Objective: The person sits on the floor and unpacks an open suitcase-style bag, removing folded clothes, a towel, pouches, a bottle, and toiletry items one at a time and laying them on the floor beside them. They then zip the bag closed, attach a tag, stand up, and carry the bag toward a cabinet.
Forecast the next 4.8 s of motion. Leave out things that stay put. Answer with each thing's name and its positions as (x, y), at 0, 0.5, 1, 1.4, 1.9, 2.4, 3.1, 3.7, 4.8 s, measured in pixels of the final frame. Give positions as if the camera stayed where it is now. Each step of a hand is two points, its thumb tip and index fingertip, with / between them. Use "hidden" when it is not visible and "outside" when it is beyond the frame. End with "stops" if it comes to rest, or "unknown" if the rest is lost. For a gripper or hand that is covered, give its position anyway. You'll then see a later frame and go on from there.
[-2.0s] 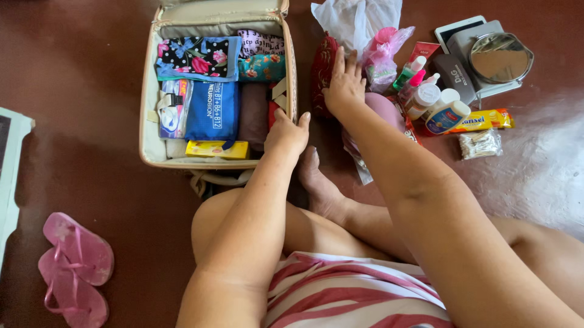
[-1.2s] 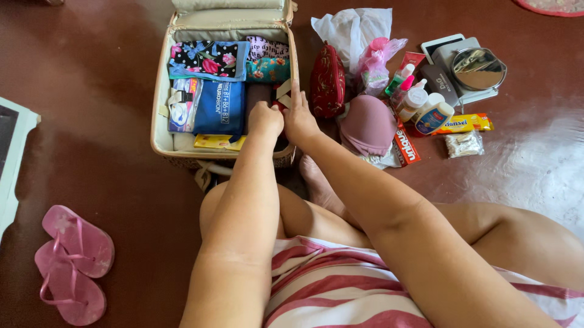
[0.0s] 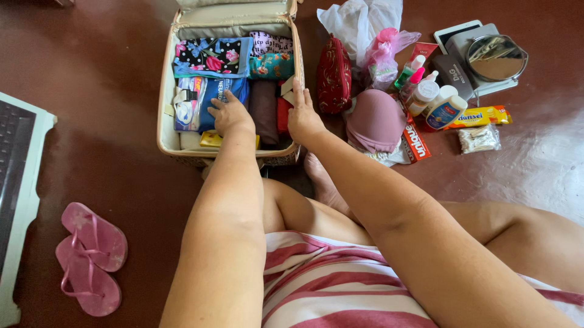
blue zippered pouch: (222, 98) (238, 80) (255, 76) (330, 29) (336, 54) (316, 61) (305, 65) stops
left hand: (232, 113)/(223, 89) (215, 90)/(217, 88) (222, 84)/(229, 70) (321, 85)/(317, 76) (331, 101)/(326, 79) (301, 106)/(300, 75) (290, 103)/(290, 73) (293, 108)/(291, 77) (249, 85)/(250, 82)
right hand: (291, 112)/(300, 82) (293, 115)/(295, 95) (299, 104)/(305, 84) (319, 63)/(319, 54) (345, 64)/(352, 61) (320, 59)/(327, 60) (309, 67)/(313, 66) (305, 68)/(316, 69) (273, 126)/(272, 122)

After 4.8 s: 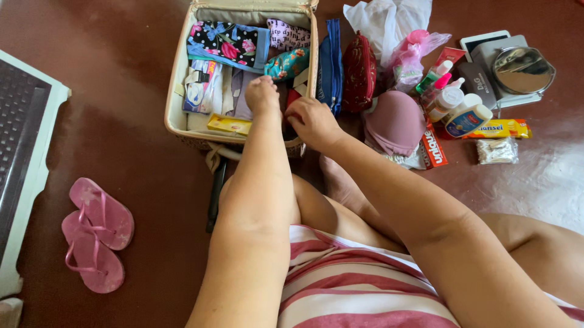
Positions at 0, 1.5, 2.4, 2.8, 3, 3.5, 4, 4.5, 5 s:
black floral cloth with blue trim: (228, 45) (290, 32) (380, 87) (392, 96) (384, 116) (368, 105) (359, 104) (368, 104) (372, 107)
rolled teal patterned cloth: (287, 64) (287, 64) (287, 64) (287, 64) (287, 64) (287, 64) (287, 64) (287, 64) (306, 47)
left hand: (268, 79)/(269, 76) (270, 36)/(269, 25) (318, 59)/(318, 54) (375, 75)/(377, 73) (361, 87)/(362, 83) (363, 85)/(366, 82) (333, 69)/(337, 69) (309, 45)/(310, 43) (279, 72)/(276, 56)
right hand: (291, 119)/(290, 115) (337, 58)/(303, 76) (385, 86)/(386, 70) (397, 100)/(393, 91) (392, 117)/(385, 109) (386, 122)/(376, 115) (382, 127)/(371, 121) (381, 112)/(372, 98) (383, 107)/(374, 92)

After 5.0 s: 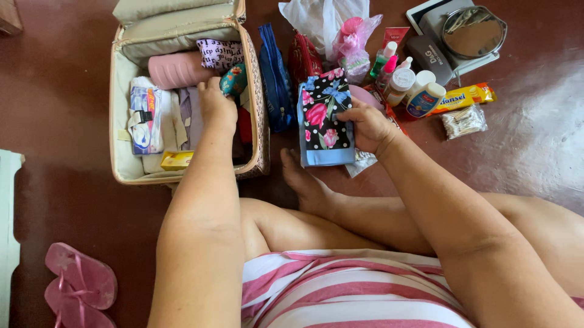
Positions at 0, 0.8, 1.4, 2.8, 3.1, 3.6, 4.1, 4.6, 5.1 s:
black floral cloth with blue trim: (326, 118) (328, 126) (332, 122) (335, 129) (342, 151) (342, 153) (348, 153) (350, 155) (352, 154)
rolled teal patterned cloth: (234, 80) (323, 91) (331, 95) (333, 97) (352, 89) (355, 92) (341, 105) stops
lilac cloth with black lettering: (220, 55) (220, 55) (220, 55) (277, 67) (326, 130) (329, 138) (334, 133) (337, 135) (338, 130)
left hand: (229, 96)/(221, 81) (301, 93)/(305, 85) (308, 97)/(307, 89) (262, 53)/(273, 38) (333, 114)/(337, 103) (340, 111)/(336, 96) (263, 116)/(267, 82) (245, 99)/(246, 66) (258, 102)/(237, 73)
right hand: (338, 116)/(325, 102) (338, 115)/(323, 96) (343, 95)/(328, 94) (345, 98)/(326, 99) (343, 101)/(324, 108) (342, 104)/(328, 102) (352, 105)/(336, 104) (355, 107)/(337, 105) (355, 101)/(338, 99)

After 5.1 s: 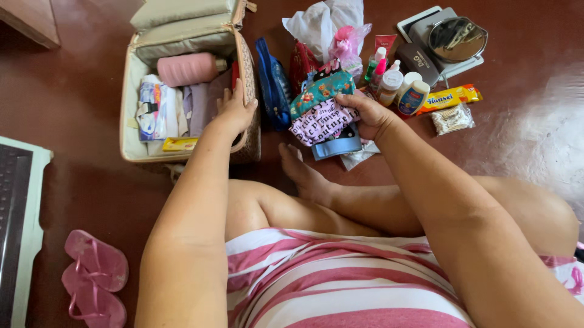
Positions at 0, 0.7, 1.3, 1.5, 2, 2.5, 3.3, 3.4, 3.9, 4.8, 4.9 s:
black floral cloth with blue trim: (335, 142) (337, 158) (353, 174) (343, 171) (337, 174) (321, 174) (314, 178) (317, 179) stops
rolled teal patterned cloth: (322, 92) (324, 88) (334, 93) (323, 94) (314, 126) (309, 134) (309, 134) (312, 134) (300, 153) stops
lilac cloth with black lettering: (323, 122) (324, 130) (337, 142) (327, 141) (319, 158) (311, 161) (307, 163) (307, 164) (308, 171) stops
yellow tea box: (181, 144) (181, 144) (181, 144) (181, 144) (181, 144) (181, 144) (181, 144) (181, 144) (181, 144) (208, 152) (208, 149)
left hand: (255, 102)/(238, 77) (271, 104)/(295, 118) (242, 130)/(245, 121) (256, 119)/(260, 125) (290, 125)/(293, 123) (289, 141)/(292, 137) (296, 134)/(293, 137) (300, 132)/(294, 137) (239, 113)/(239, 104) (203, 157)/(208, 148) (199, 152)/(206, 141)
right hand: (339, 97)/(325, 97) (344, 104)/(329, 110) (357, 114)/(345, 118) (349, 113)/(333, 118) (326, 137)/(317, 146) (311, 139)/(310, 146) (313, 157)/(318, 151) (324, 159)/(321, 147) (295, 148)/(287, 141) stops

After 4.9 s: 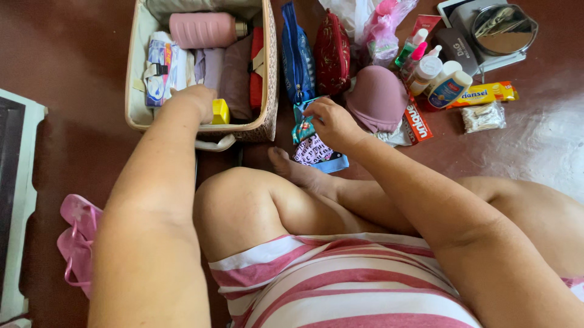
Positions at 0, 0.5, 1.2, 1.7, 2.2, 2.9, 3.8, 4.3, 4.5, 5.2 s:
yellow tea box: (214, 111) (291, 87) (390, 49) outside outside (443, 0) (436, 6) stops
left hand: (203, 113)/(211, 102) (280, 96)/(296, 66) (350, 58)/(361, 26) (314, 72)/(293, 29) (300, 80)/(276, 42) (305, 75)/(278, 40) (306, 76)/(277, 42) (307, 75)/(280, 48) (293, 72)/(278, 54) (232, 82)/(213, 75)
right hand: (313, 119)/(306, 114) (309, 107)/(310, 65) (415, 64)/(424, 21) (486, 8)/outside outside (445, 1)/outside outside outside (313, 40)/(309, 27) (276, 81)/(273, 74)

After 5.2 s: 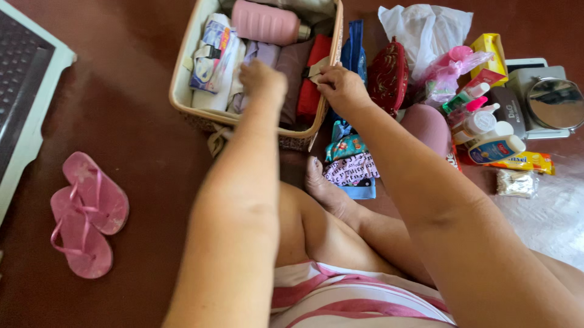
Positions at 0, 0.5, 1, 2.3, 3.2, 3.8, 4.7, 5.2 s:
blue and white wipes packet: (212, 56) (211, 56) (254, 31) (451, 112) outside (576, 167) outside outside
left hand: (271, 75)/(253, 62) (236, 92)/(219, 60) (270, 79)/(249, 48) (436, 84)/(432, 73) (438, 128)/(442, 122) (440, 127)/(445, 124) (432, 114)/(439, 110) (347, 62)/(351, 52)
right hand: (320, 88)/(319, 80) (321, 89)/(320, 84) (323, 88)/(320, 82) (449, 136)/(444, 124) outside (583, 183)/outside (581, 138)/outside (402, 139)/(405, 104)

